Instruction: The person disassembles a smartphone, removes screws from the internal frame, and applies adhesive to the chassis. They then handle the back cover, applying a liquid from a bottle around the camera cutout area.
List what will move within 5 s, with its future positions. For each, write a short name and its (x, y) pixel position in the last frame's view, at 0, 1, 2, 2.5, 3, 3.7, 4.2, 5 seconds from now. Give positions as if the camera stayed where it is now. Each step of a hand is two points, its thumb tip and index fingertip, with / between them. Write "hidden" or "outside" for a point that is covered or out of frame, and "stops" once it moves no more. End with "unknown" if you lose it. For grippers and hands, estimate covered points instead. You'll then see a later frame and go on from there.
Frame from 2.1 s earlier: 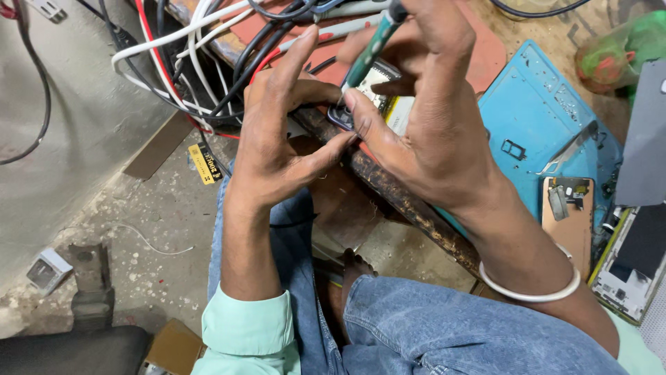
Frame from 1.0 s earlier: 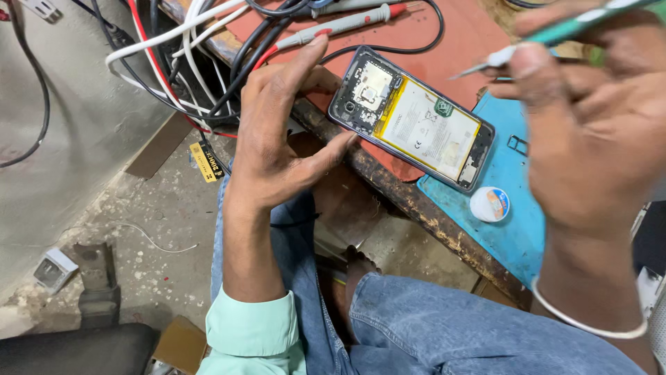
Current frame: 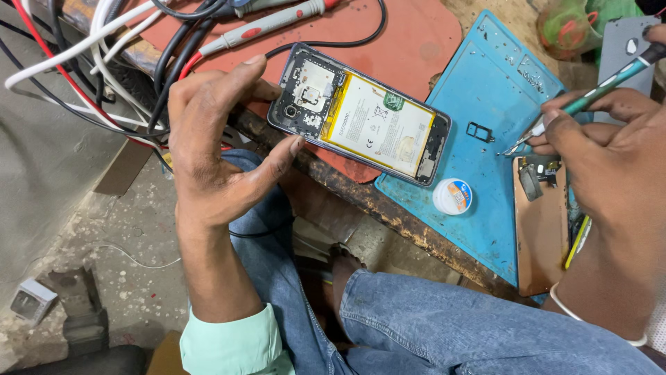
green precision screwdriver: (588, 99) (457, 40) (427, 31) (432, 29) (376, 16) (382, 5) (400, 14) (385, 20)
left hand: (297, 139)/(259, 68) (311, 149)/(259, 70) (311, 151)/(265, 74) (309, 152)/(264, 79) (309, 150)/(263, 79) (318, 141)/(277, 65) (317, 143)/(283, 69) (315, 147)/(280, 79)
right hand: (555, 110)/(573, 95) (440, 48)/outside (407, 33)/outside (406, 40)/outside (370, 48)/outside (360, 41)/outside (371, 51)/outside (371, 54)/outside

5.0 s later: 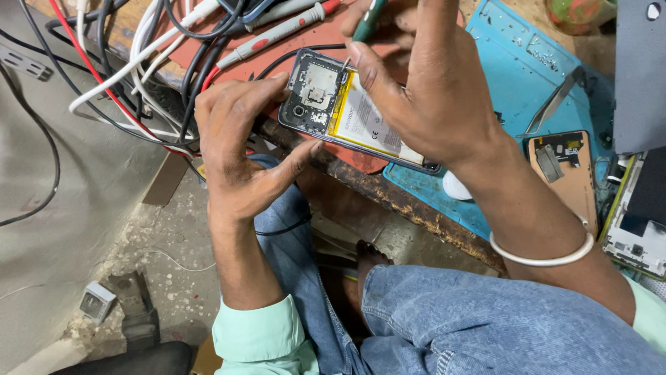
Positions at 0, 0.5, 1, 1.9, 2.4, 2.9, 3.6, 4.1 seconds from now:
green precision screwdriver: (368, 21) (371, 20) outside (611, 101) (589, 61) (490, 70) (315, 58) (310, 68)
left hand: (320, 144)/(281, 84) (322, 144)/(282, 84) (319, 142)/(282, 83) (319, 141)/(281, 92) (333, 130)/(295, 85) (406, 137)/(399, 111) (263, 166)/(254, 148) (264, 166)/(254, 151)
right hand: (360, 54)/outside (357, 51)/outside (456, 12)/outside (579, 106)/(592, 95) (564, 69)/(577, 58) (466, 82)/outside (304, 85)/outside (303, 99)/outside

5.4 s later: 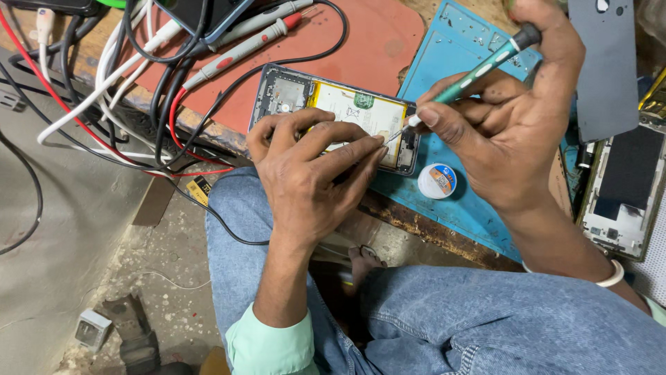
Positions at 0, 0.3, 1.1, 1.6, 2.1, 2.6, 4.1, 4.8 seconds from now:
green precision screwdriver: (468, 80) (483, 79) (462, 83) (474, 79) (485, 87) (469, 100) (448, 98) (455, 103)
left hand: (379, 151)/(377, 138) (378, 151)/(378, 140) (378, 152)/(374, 141) (376, 150)/(372, 140) (371, 153)/(368, 144) (370, 153)/(366, 144) (354, 141)/(343, 133) (355, 147)/(345, 139)
right hand: (427, 103)/(516, 22) (453, 96)/(548, 21) (433, 99)/(511, 20) (446, 94)/(532, 27) (458, 110)/(544, 40) (446, 120)/(528, 46) (425, 130)/(498, 64) (427, 128)/(503, 57)

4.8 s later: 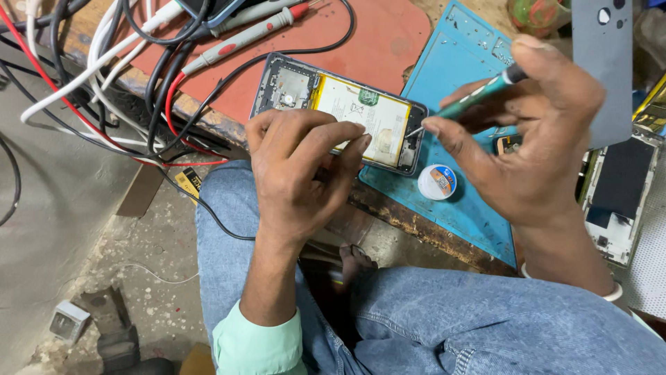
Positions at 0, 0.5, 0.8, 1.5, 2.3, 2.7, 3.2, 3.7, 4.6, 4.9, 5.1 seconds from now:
green precision screwdriver: (468, 101) (469, 98) (459, 93) (522, 89) (516, 102) (511, 102) (516, 107) (516, 115) (508, 108) (519, 106) (487, 134)
left hand: (362, 141)/(354, 132) (365, 147)/(362, 138) (369, 143)/(359, 133) (379, 151)/(370, 140) (392, 169)/(378, 151) (393, 165)/(377, 150) (397, 172)/(377, 153) (395, 169)/(378, 152) (403, 174)/(383, 131) (403, 181)/(382, 134) (397, 185)/(379, 145)
right hand: (436, 125)/(524, 55) (425, 126)/(521, 47) (432, 125)/(522, 49) (472, 115)/(594, 48) (469, 130)/(624, 44) (467, 126)/(620, 40) (469, 139)/(626, 55) (463, 140)/(499, 115) (464, 140)/(579, 74) (477, 129)/(570, 86) (457, 153)/(556, 92)

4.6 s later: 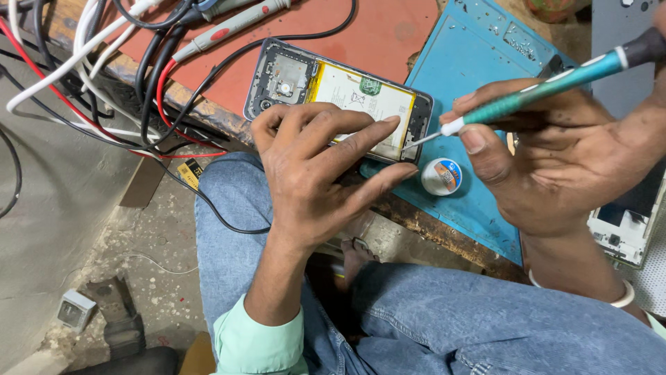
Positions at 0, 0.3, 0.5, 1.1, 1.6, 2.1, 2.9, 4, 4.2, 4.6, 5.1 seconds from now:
green precision screwdriver: (526, 98) (538, 96) (502, 126) (486, 132) (485, 141) (477, 143) (476, 151) (558, 128) (560, 129) (555, 128) (542, 125)
left hand: (410, 168)/(389, 122) (409, 176)/(388, 125) (402, 180)/(384, 136) (403, 175)/(385, 137) (352, 141)/(317, 121) (374, 137)/(365, 114) (386, 136)/(377, 132) (411, 176)/(393, 160) (412, 178)/(394, 163) (412, 178)/(396, 164) (413, 173)/(394, 156)
right hand: (475, 132)/(609, 59) (489, 121)/(599, 74) (468, 147)/(584, 80) (453, 159)/(539, 91) (459, 163)/(537, 106) (455, 165)/(537, 104) (458, 170)/(537, 112) (557, 139)/(549, 131) (556, 137)/(548, 132) (547, 138)/(536, 132) (503, 138)/(507, 131)

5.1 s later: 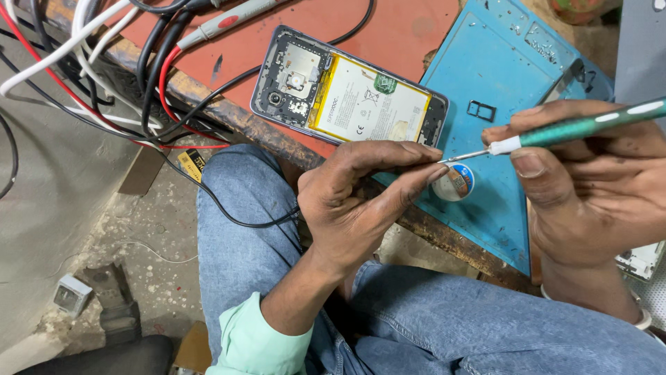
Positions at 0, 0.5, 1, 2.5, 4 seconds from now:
green precision screwdriver: (570, 130) (571, 124) (578, 82) (517, 61) (576, 82)
left hand: (429, 173)/(410, 154) (433, 170)/(423, 154) (441, 181)/(408, 112) (320, 206)/(399, 122) (334, 212)/(409, 125)
right hand: (528, 142)/(531, 135) (532, 137)/(528, 124) (533, 116)/(588, 76) (492, 94)/(609, 18) (539, 101)/(558, 99)

